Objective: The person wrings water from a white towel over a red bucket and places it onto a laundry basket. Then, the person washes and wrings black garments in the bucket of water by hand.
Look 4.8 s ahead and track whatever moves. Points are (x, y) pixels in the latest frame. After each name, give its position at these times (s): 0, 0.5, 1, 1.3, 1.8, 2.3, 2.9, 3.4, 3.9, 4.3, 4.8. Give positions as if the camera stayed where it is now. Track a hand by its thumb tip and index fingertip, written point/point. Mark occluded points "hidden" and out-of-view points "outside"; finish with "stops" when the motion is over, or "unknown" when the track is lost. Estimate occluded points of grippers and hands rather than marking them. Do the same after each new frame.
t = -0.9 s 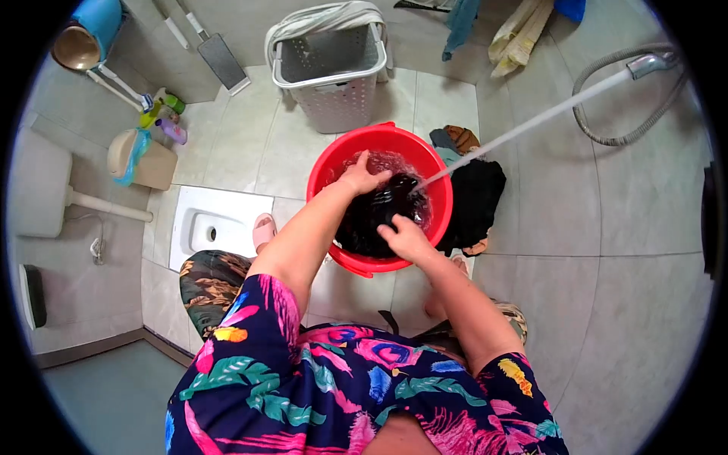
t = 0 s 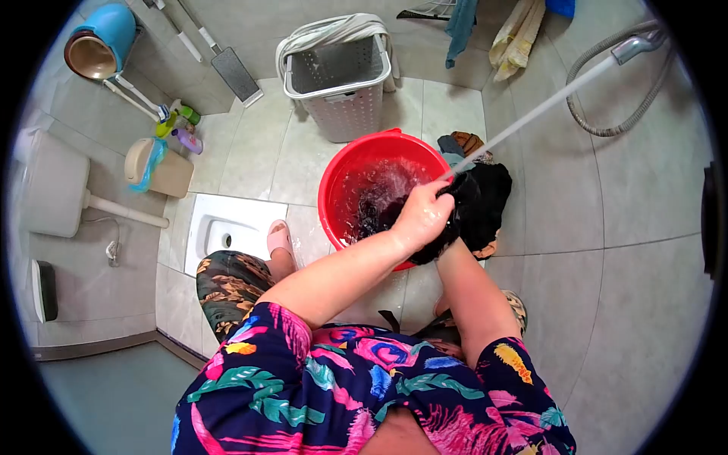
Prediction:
wet black garment: (423, 225) (397, 207) (394, 224) (391, 209) (396, 210) (392, 213) (414, 216) (387, 219) (388, 216) (417, 220) (398, 204)
left hand: (444, 199)/(452, 190) (376, 178)/(354, 160) (384, 229)/(381, 213) (392, 176)/(401, 182) (363, 200)/(363, 196) (371, 205)/(369, 203) (444, 212)/(434, 208) (396, 217)/(414, 180) (396, 196)/(392, 187) (447, 213)/(439, 206) (373, 174)/(367, 164)
right hand: (427, 184)/(402, 186) (435, 185)/(432, 182) (411, 201)/(413, 205) (424, 193)/(405, 214) (420, 177)/(412, 175) (364, 235)/(369, 229) (427, 191)/(413, 188) (399, 213)/(408, 199) (410, 198)/(407, 204) (429, 177)/(399, 180) (422, 186)/(421, 189)

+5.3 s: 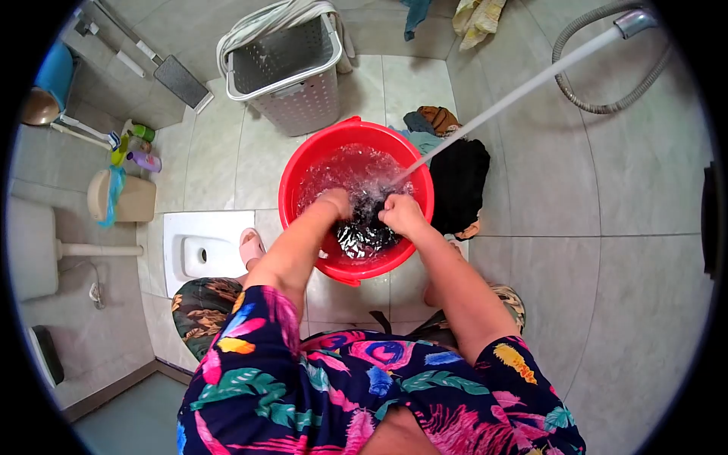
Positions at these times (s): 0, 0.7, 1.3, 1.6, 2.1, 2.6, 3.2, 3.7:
wet black garment: (364, 221) (366, 212) (357, 214) (357, 219) (307, 193) (336, 144) (356, 207) (358, 216)
left hand: (347, 210)/(348, 200) (343, 185)/(340, 176) (372, 217)/(375, 207) (356, 218)/(353, 208) (336, 47)/(294, 13) unknown
right hand: (383, 213)/(388, 208) (400, 177)/(408, 171) (382, 194)/(383, 189) (377, 199)/(376, 197) (349, 226)/(386, 166) (393, 113)/(392, 118) (364, 207)/(364, 197) (380, 206)/(377, 188)

